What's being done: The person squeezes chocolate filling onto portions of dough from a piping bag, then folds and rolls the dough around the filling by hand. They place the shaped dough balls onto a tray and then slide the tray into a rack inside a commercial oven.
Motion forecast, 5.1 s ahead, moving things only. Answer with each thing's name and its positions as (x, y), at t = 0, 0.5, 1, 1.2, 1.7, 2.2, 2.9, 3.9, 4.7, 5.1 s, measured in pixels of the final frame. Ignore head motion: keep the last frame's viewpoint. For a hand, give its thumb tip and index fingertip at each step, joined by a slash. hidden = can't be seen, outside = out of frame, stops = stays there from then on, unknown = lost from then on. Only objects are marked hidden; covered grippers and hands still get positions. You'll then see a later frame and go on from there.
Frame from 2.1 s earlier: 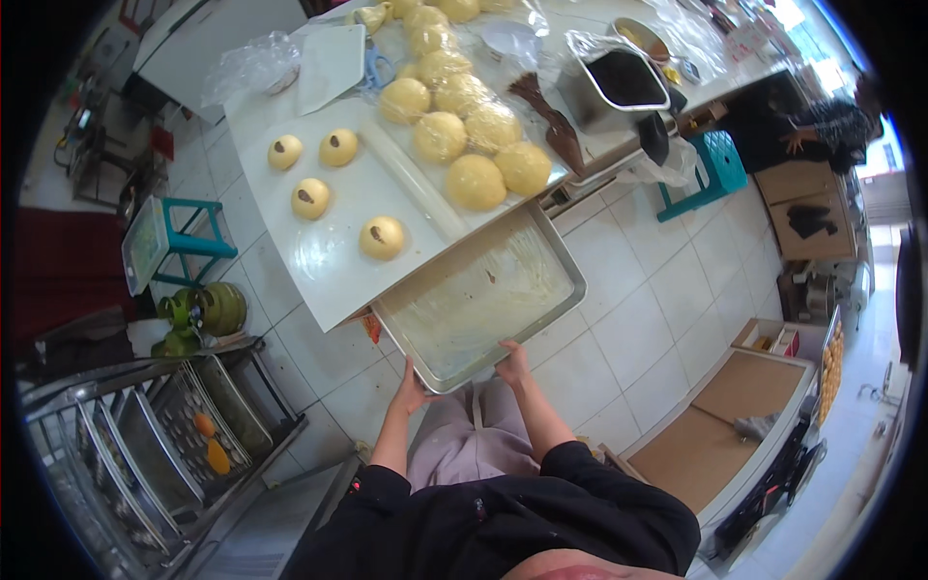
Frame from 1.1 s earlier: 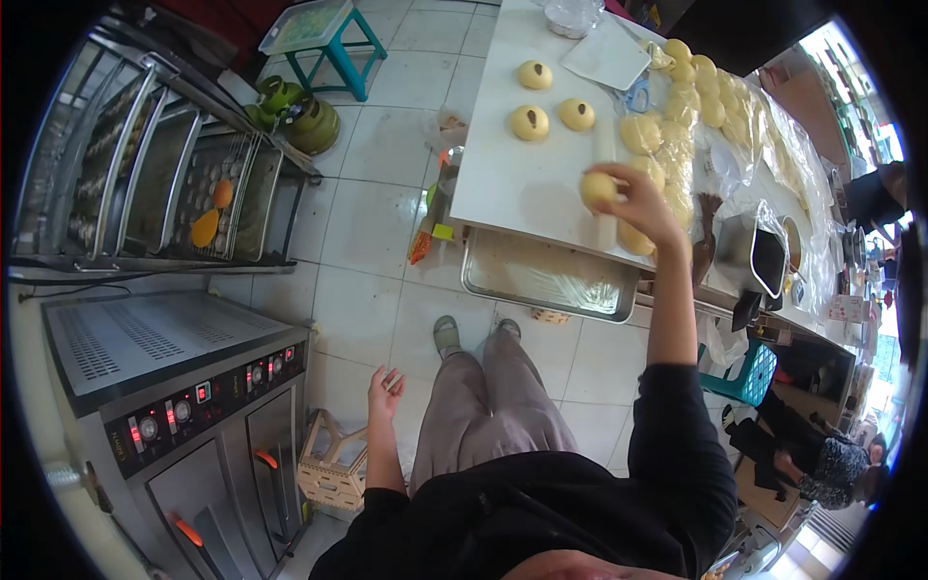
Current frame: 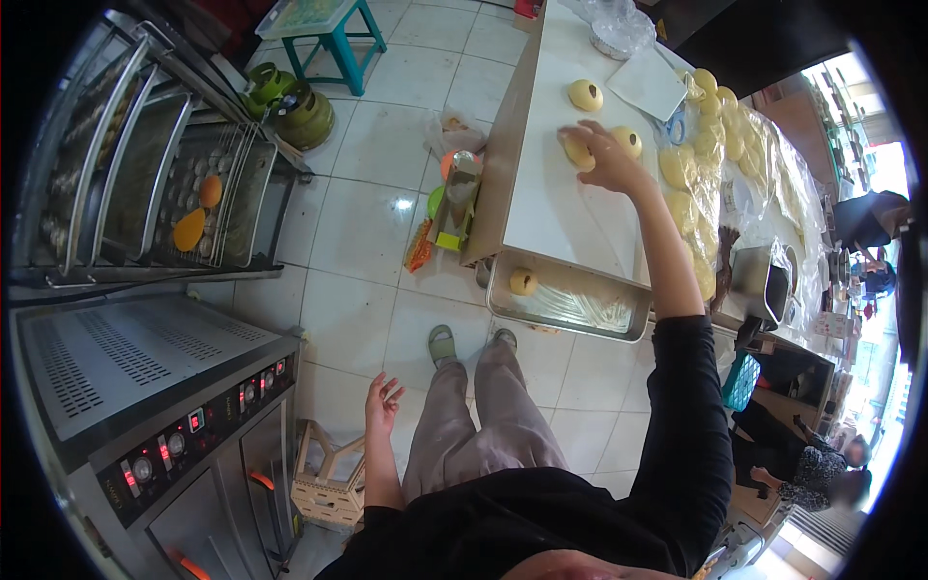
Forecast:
metal baking tray: (568, 294) (568, 294) (568, 294) (568, 294) (568, 294) (568, 294) (568, 294) (568, 294) (568, 294) (560, 271)
chocolate-filled dough ball: (577, 148) (646, 244) hidden hidden hidden hidden hidden hidden hidden (570, 270)
chocolate-filled dough ball: (625, 141) (625, 141) (625, 141) (625, 141) (623, 144) (684, 234) (619, 301) (617, 319) stops
chocolate-filled dough ball: (586, 96) (586, 96) (586, 96) (586, 96) (586, 96) (586, 96) (586, 96) (592, 308) (552, 263) (535, 245)
left hand: (377, 379)/(381, 371) (382, 376)/(385, 369) (393, 383)/(396, 376) (398, 383)/(402, 376) (409, 384)/(412, 375) (426, 383)/(430, 374) (429, 399)/(432, 390) (394, 408)/(399, 400) (398, 413)/(404, 406) (462, 368)/(459, 351)
right hand: (584, 168)/(566, 126) (657, 271)/(642, 223) (577, 259)/(586, 244) (569, 273)/(579, 257) (631, 157)/(609, 117) (681, 253)/(675, 213) (611, 316)/(614, 296) (623, 298)/(603, 275) (562, 276)/(574, 256) (556, 330)/(566, 318)

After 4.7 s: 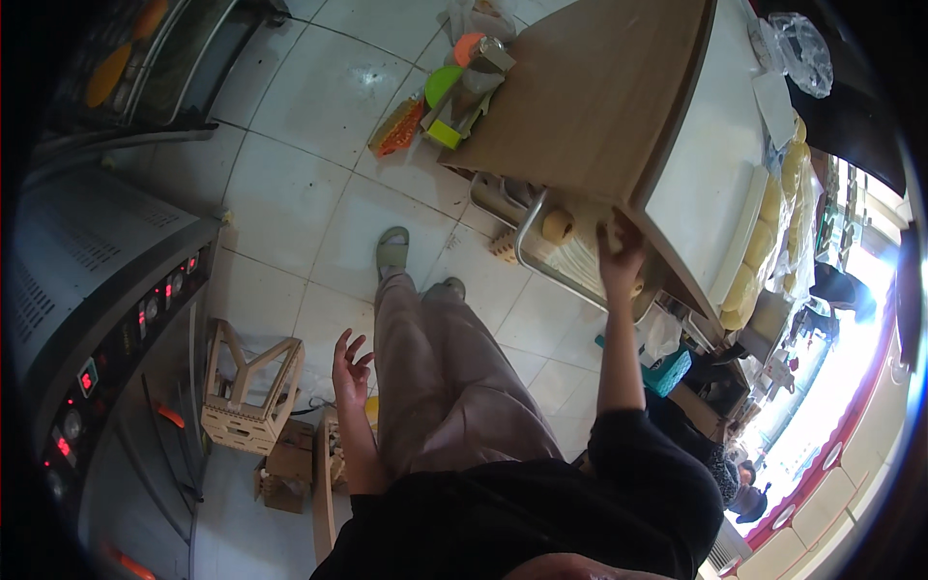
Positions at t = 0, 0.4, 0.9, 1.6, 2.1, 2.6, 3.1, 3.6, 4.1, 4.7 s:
metal baking tray: (583, 254) (595, 222) (582, 265) stops
chocolate-filled dough ball: (558, 225) (558, 225) (540, 251) stops
chocolate-filled dough ball: hidden (635, 240) (635, 240) (619, 227) (611, 238) (611, 238) (611, 238) hidden hidden hidden
chocolate-filled dough ball: (647, 234) (626, 199) (626, 199) (626, 199) hidden hidden hidden hidden hidden hidden
white rolling pin: (737, 235) (737, 235) (737, 235) (737, 235) (737, 235) (732, 303) (692, 224) (750, 290) (747, 245) (796, 329)
clear plastic sheet: (819, 259) (819, 259) (819, 259) (819, 259) (819, 259) (819, 259) (819, 259) (819, 259) (819, 259) (778, 270)
left hand: (341, 341)/(347, 328) (440, 301)/(434, 275) (478, 294)/(456, 263) (388, 322)/(373, 297) (360, 307)/(351, 282) (633, 279)/(676, 262) (663, 267)/(643, 286) (732, 280)/(713, 300) (730, 221)/(708, 249) (791, 289)/(776, 308)
right hand: (595, 229)/(615, 212) (562, 284)/(578, 275) (531, 258)/(544, 228) (597, 228)/(624, 214) (629, 286)/(651, 263) (698, 356)/(713, 321) (797, 360)/(796, 346) (757, 235)/(760, 218) (795, 304)/(791, 293) (768, 302)/(765, 302)

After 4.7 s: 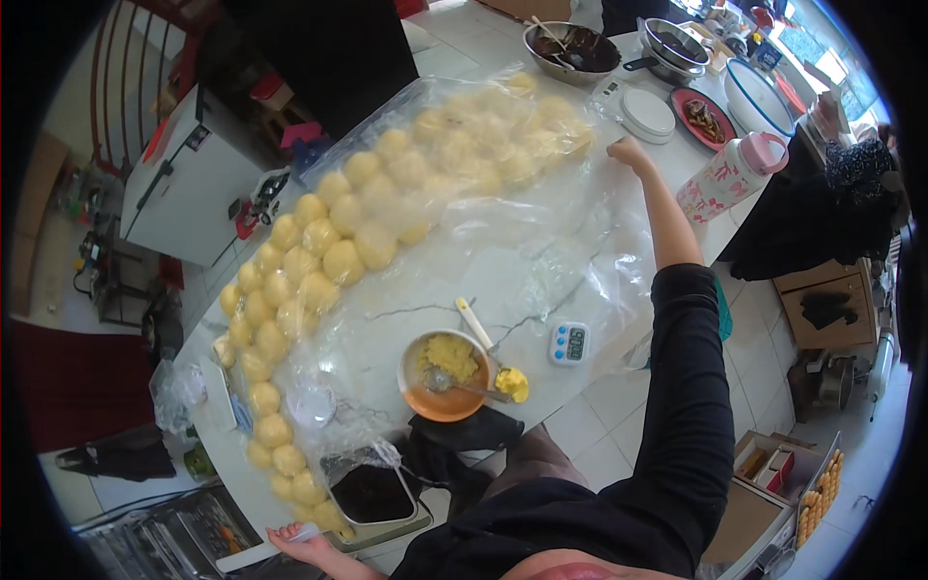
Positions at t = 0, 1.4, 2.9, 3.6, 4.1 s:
white rolling pin: (265, 550) outside (274, 482) (255, 517) (233, 516)
plain dough portion: hidden (663, 198) (269, 487) (272, 495) (241, 450)
clear plastic sheet: (500, 181) (464, 157) stops
left hand: (264, 526)/(280, 533) outside (258, 481)/(238, 466) (258, 533)/(248, 530) (241, 533)/(233, 531)
right hand: (611, 142)/(617, 140) (670, 218)/(654, 185) (266, 475)/(254, 452) (272, 492)/(267, 481) (258, 470)/(247, 453)

